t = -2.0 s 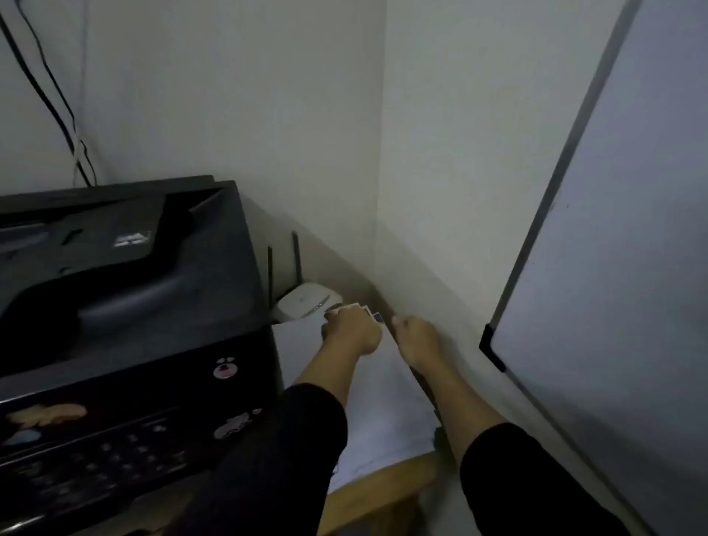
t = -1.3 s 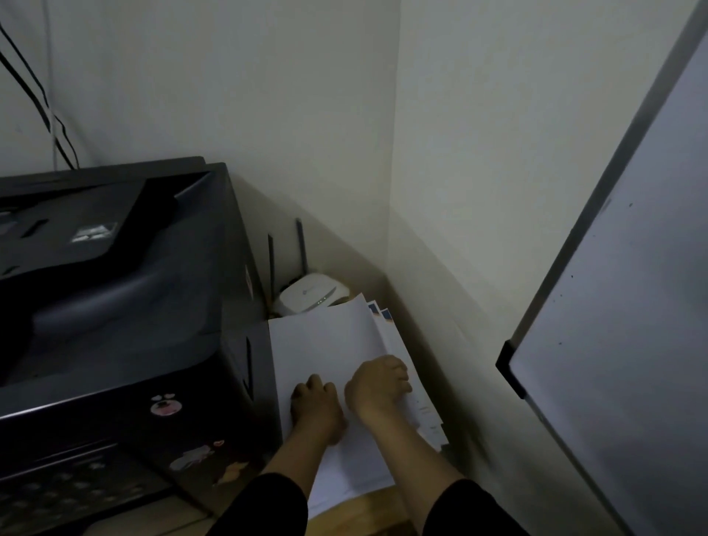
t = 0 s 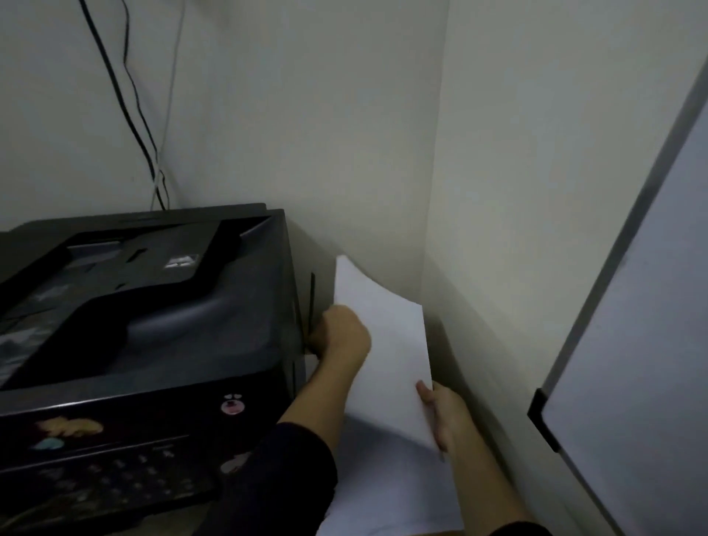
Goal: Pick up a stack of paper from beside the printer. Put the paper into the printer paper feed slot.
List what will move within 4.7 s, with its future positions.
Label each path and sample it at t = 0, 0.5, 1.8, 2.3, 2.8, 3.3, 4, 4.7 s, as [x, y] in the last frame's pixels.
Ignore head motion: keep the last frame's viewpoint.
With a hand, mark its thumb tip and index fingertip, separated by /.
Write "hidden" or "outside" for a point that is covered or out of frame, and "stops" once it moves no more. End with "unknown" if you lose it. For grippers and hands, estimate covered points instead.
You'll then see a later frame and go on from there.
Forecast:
stack of white paper: [382, 359] [285, 237] outside outside outside outside outside outside
left hand: [343, 329]/[331, 325] [221, 184]/[227, 189] outside outside outside outside outside outside
right hand: [411, 385]/[412, 386] [336, 240]/[342, 250] outside/[22, 151] outside/[35, 155] outside/[17, 177] outside/[22, 208] outside outside

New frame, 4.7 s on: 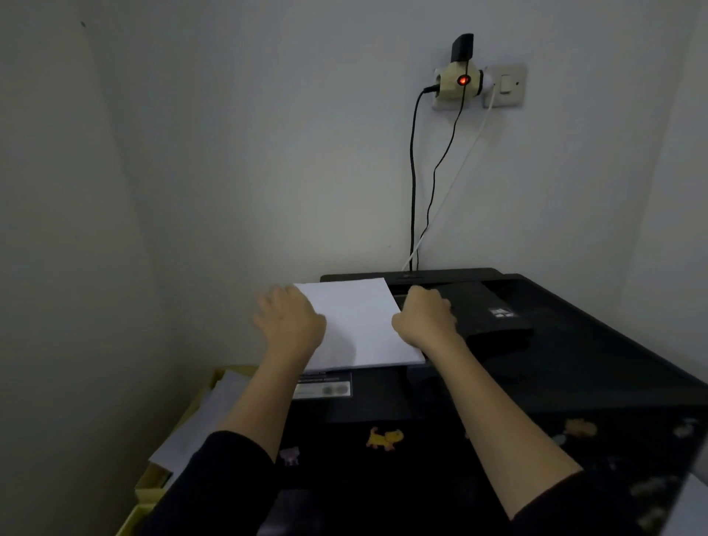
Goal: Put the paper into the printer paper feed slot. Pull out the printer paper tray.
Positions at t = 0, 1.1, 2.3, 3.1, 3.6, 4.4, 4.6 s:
black printer paper tray: hidden [439, 535] outside outside outside outside outside
left hand: [310, 311]/[291, 297] [408, 532]/outside outside outside outside outside outside
right hand: [405, 317]/[406, 313] [537, 528]/outside outside outside outside outside outside

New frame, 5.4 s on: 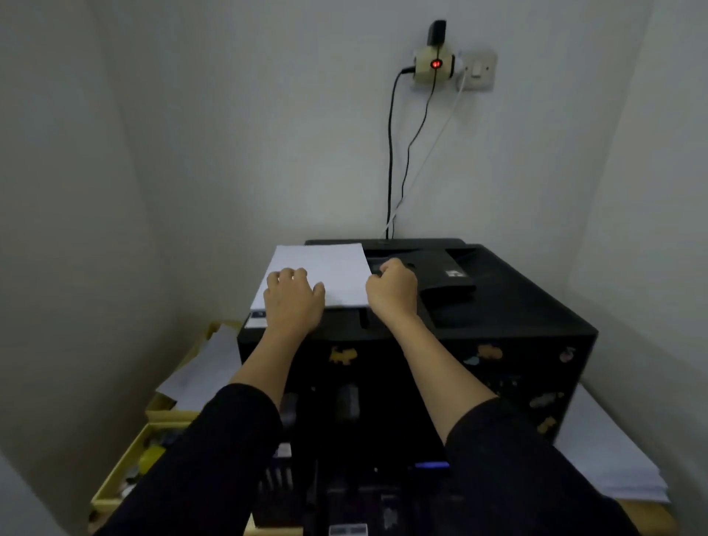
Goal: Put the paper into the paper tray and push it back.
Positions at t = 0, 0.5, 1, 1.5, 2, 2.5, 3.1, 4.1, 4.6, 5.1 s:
stack of white paper: [317, 274] [320, 278] [329, 243] [322, 210] [317, 209] [373, 246] [449, 453] outside outside [419, 530]
left hand: [317, 282]/[302, 275] [303, 281]/[291, 276] [292, 235]/[285, 254] [281, 224]/[274, 220] [279, 233]/[273, 232] [321, 250]/[313, 262] [405, 502]/[393, 485] outside outside outside
right hand: [381, 278]/[382, 274] [357, 271]/[361, 276] [375, 246]/[377, 247] [357, 235]/[366, 220] [357, 241]/[366, 228] [437, 268]/[427, 271] [535, 518]/[524, 484] outside outside outside

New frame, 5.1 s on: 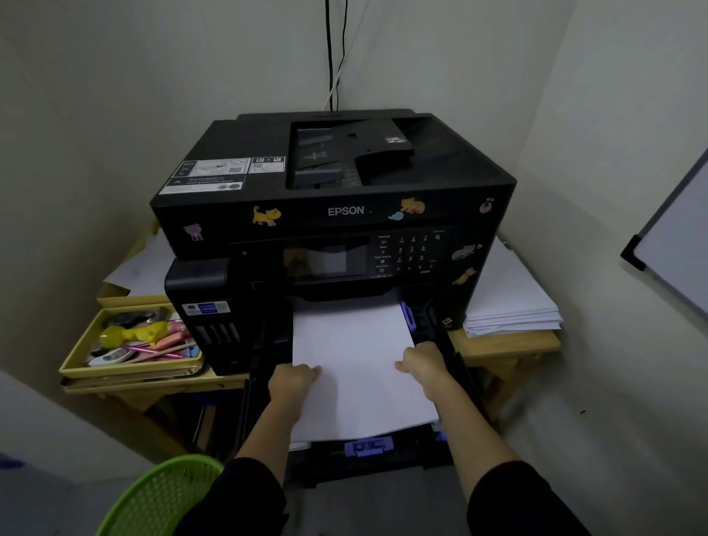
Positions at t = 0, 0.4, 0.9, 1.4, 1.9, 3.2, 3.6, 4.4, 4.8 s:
stack of white paper: [355, 362] [354, 369] [356, 369] [354, 367] [355, 367] [348, 319] [348, 317] [348, 308] [347, 306]
black printer paper tray: [360, 385] [360, 385] [360, 385] [360, 385] [360, 385] [352, 341] [352, 339] [349, 321] [348, 319]
left hand: [319, 368]/[305, 379] [300, 369]/[290, 378] [327, 387]/[284, 367] [339, 444]/[305, 356] [359, 398]/[332, 356] [332, 364]/[329, 317] [345, 345]/[279, 327] [309, 285]/[269, 331] [302, 279]/[268, 337]
right hand: [408, 363]/[414, 362] [408, 359]/[416, 356] [388, 373]/[407, 361] [396, 432]/[396, 344] [375, 395]/[380, 355] [383, 360]/[379, 313] [382, 335]/[426, 301] [396, 279]/[428, 319] [402, 264]/[423, 310]

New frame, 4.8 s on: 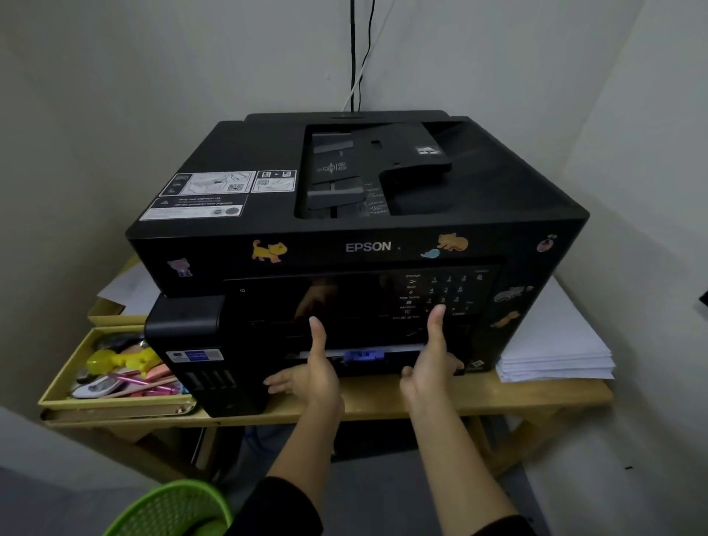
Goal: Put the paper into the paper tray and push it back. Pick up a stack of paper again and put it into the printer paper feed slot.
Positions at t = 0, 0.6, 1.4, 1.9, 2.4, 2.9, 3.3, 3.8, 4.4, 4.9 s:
stack of white paper: [551, 329] [551, 329] [551, 329] [551, 329] [530, 304] [536, 299] [580, 248] [612, 145] [375, 108] [255, 13]
black printer paper tray: [363, 362] [364, 345] stops
left hand: [311, 318]/[270, 379] [310, 311]/[273, 358] [475, 363]/[451, 364] [538, 335]/[523, 317] [536, 339]/[517, 334] [532, 337]/[516, 329] [581, 234]/[561, 218] [578, 107]/[599, 107] [310, 111]/[304, 110] [209, 67]/[189, 40]
right hand: [433, 306]/[452, 353] [429, 301]/[441, 325] [512, 356]/[509, 355] [577, 323]/[595, 325] [563, 312]/[584, 309] [575, 302]/[567, 304] [604, 284]/[600, 282] [626, 184]/[610, 192] [420, 123]/[422, 122] [308, 84]/[316, 55]

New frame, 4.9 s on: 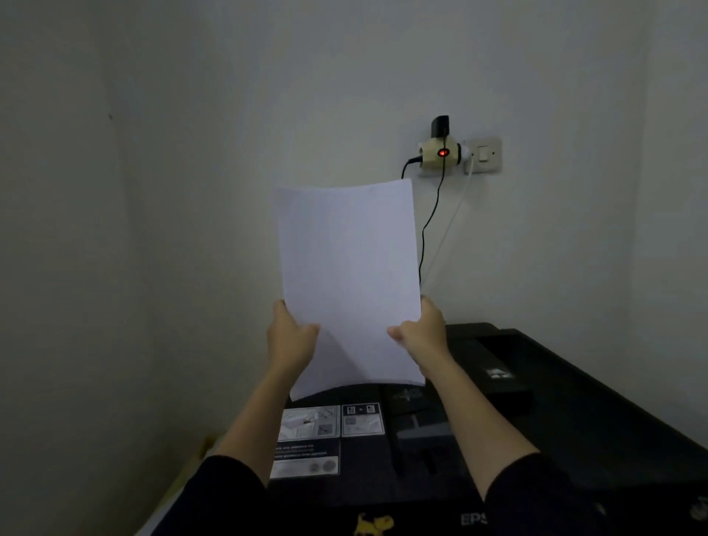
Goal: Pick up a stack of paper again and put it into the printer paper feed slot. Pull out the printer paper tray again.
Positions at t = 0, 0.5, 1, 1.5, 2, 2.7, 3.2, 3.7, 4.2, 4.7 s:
stack of white paper: [353, 287] [348, 298] [348, 297] [347, 297] [345, 313] [345, 395] [338, 396] stops
left hand: [313, 324]/[299, 304] [302, 309]/[294, 307] [309, 327]/[295, 326] [307, 329]/[294, 324] [294, 325]/[275, 319] [293, 399]/[274, 384] [413, 421]/[377, 384] outside outside outside
right hand: [391, 331]/[396, 308] [380, 316]/[387, 300] [380, 329]/[391, 315] [385, 328]/[406, 320] [391, 324]/[400, 317] [388, 393]/[398, 391] [457, 421]/[469, 394] outside outside outside

